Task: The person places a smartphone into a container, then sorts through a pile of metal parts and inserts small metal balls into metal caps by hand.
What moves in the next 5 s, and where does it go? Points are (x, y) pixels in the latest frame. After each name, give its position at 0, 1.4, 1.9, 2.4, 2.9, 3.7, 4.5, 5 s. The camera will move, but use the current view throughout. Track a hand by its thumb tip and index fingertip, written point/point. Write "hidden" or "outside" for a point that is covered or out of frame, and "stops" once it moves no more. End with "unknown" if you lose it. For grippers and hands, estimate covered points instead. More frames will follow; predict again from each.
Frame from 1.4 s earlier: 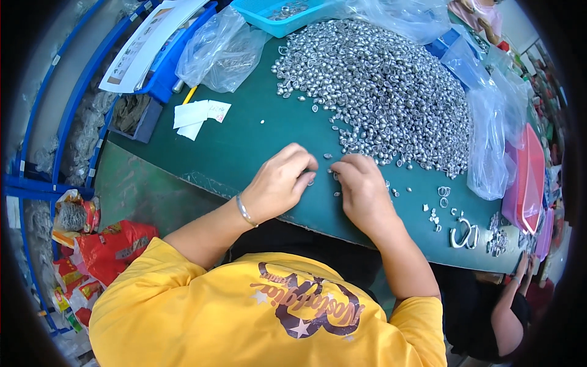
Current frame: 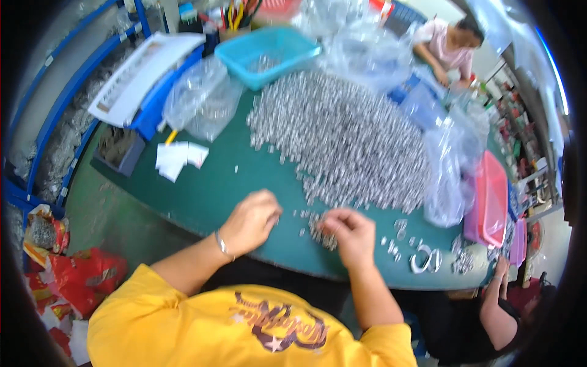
small oval metal cap: hidden (294, 248) (269, 246) (271, 242) (271, 242) (271, 242) (271, 242) hidden
left hand: (274, 216)/(278, 214) (291, 248)/(296, 239) (273, 236)/(276, 229) (285, 224)/(290, 219) (285, 233)/(290, 222) (290, 233)/(293, 223) (267, 219)/(271, 216) (287, 251)/(295, 233)
right hand: (326, 222)/(326, 218) (311, 258)/(321, 250) (306, 241)/(303, 233) (323, 220)/(323, 214) (320, 228)/(317, 222) (300, 232)/(299, 227) (342, 226)/(340, 222) (337, 222)/(337, 215)

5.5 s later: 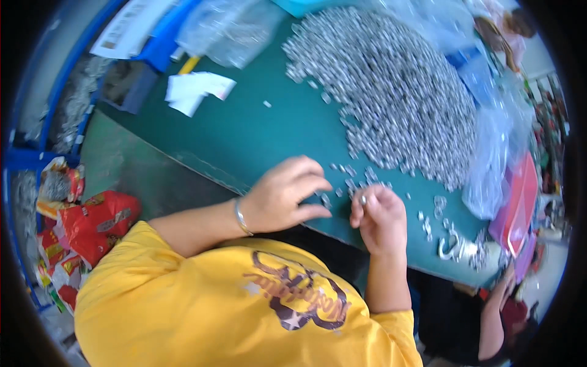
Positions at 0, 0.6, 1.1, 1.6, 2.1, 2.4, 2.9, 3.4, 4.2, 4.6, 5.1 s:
left hand: (324, 211)/(328, 188) (318, 184)/(323, 179) (304, 177)/(303, 163) (310, 193)/(312, 183) (318, 188)/(321, 175) (299, 186)/(307, 186) (299, 196)/(303, 191) (312, 210)/(320, 198) (305, 199)/(308, 190) (307, 201)/(316, 179) (311, 200)/(317, 180)
right hand: (370, 196)/(363, 199) (329, 182)/(330, 166) (344, 172)/(341, 170) (323, 194)/(338, 182) (349, 200)/(358, 191) (332, 215)/(337, 206) (339, 210)/(343, 201) (325, 217)/(341, 202) (320, 207)/(322, 197) (317, 202)/(313, 185) (319, 202)/(316, 185)

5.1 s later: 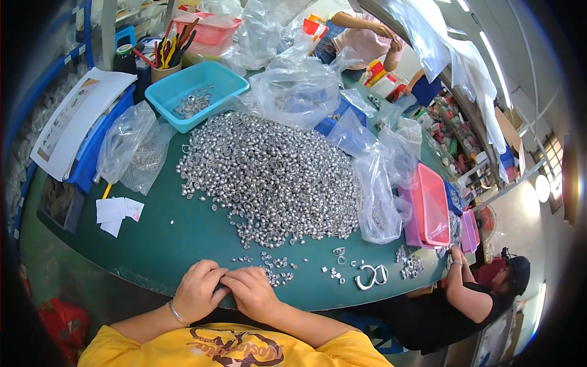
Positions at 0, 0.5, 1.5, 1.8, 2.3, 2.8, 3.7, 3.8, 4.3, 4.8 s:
round metal cylinder part: hidden hidden (348, 116) (357, 131) (364, 170) (357, 179) (356, 212) (343, 219) (329, 217) (354, 141)
left hand: (226, 288)/(225, 272) (222, 286)/(217, 270) (200, 277)/(200, 266) stops
right hand: (233, 287)/(225, 276) (322, 177)/(321, 175) (344, 122)/(351, 113) (354, 137)/(361, 132) (360, 178)/(370, 168) (365, 188)/(361, 184) (369, 210)/(362, 209) (356, 218)/(352, 214) (339, 214)/(339, 210) (361, 141)/(355, 138)

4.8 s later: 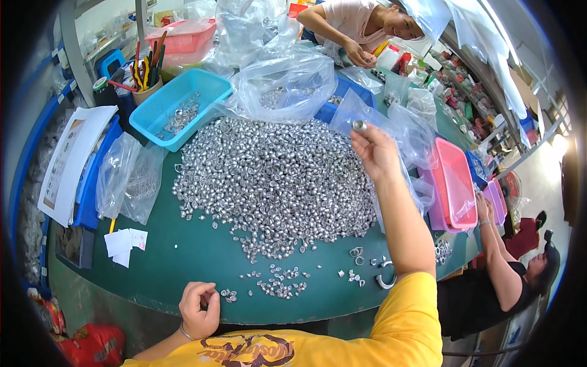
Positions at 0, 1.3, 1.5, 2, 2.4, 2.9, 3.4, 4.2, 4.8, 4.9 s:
small clear plastic bag: (353, 110) (353, 110) (356, 116) (378, 101) (352, 142) hidden hidden hidden hidden hidden
left hand: (213, 294)/(211, 287) (212, 294)/(211, 287) (211, 294)/(210, 288) (212, 291)/(209, 283) (211, 295)/(209, 288) (208, 290)/(205, 280) (238, 297)/(237, 292) (230, 300)/(227, 291) (222, 302)/(224, 296) (223, 303)/(226, 294)
right hand: (366, 125)/(360, 122) (369, 117)/(377, 112) (367, 133)/(372, 132) (390, 125)/(390, 114) (365, 141)/(363, 137) (342, 222)/(332, 213) (309, 293)/(302, 285) (249, 297)/(246, 291) (261, 301)/(256, 295) (260, 301)/(257, 296)

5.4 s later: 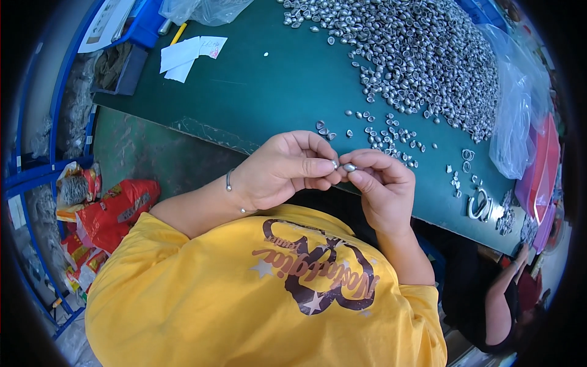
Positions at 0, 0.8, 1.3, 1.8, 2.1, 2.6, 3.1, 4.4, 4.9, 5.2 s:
small oval metal cap: (349, 168) (374, 154) (374, 164) (367, 165) hidden hidden hidden hidden hidden hidden
small oval metal cap: hidden hidden hidden hidden hidden hidden (353, 150) (369, 154) hidden hidden
left hand: (323, 158)/(333, 152) (323, 158)/(335, 152) (326, 148)/(332, 156) (319, 148)/(334, 156) (308, 135)/(321, 142) (320, 130)/(321, 122) (314, 132)/(326, 133) (317, 149)/(325, 136) (322, 130)/(346, 138) (321, 109)/(327, 125)
right hand: (355, 173)/(359, 152) (386, 152)/(371, 138) (388, 151)/(373, 156) (380, 153)/(367, 160) (374, 140)/(362, 151) (338, 142)/(342, 135) (355, 156)/(348, 147) (372, 152)/(363, 140) (326, 160)/(323, 138) (364, 153)/(357, 130)

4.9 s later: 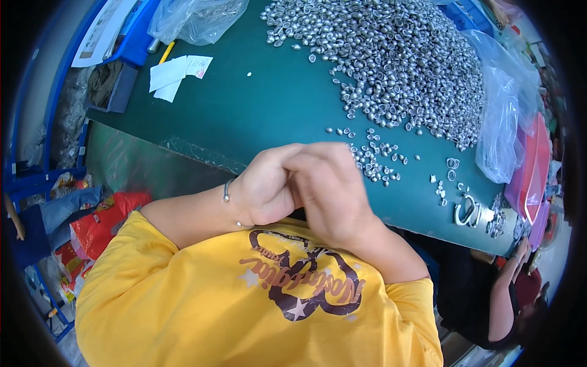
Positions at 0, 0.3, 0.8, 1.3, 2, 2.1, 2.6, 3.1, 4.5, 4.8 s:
handful of metal caps: hidden (297, 153) hidden hidden (335, 121) hidden hidden hidden hidden (326, 126)
left hand: (303, 147)/(327, 154) (302, 126)/(308, 142) (357, 130)/(360, 128) (376, 126)/(371, 122) (347, 108)/(356, 108) (345, 102)/(348, 105) (357, 108)/(351, 102) (365, 130)/(376, 132) (336, 94)/(344, 98) (334, 98)/(347, 110)
right hand: (306, 177)/(301, 157) (346, 167)/(338, 145) (385, 127)/(387, 120) (408, 149)/(399, 142) (394, 128)/(394, 122) (393, 128)/(395, 122) (402, 129)/(402, 125) (406, 140)/(397, 137) (372, 118)/(380, 117) (395, 119)/(387, 114)

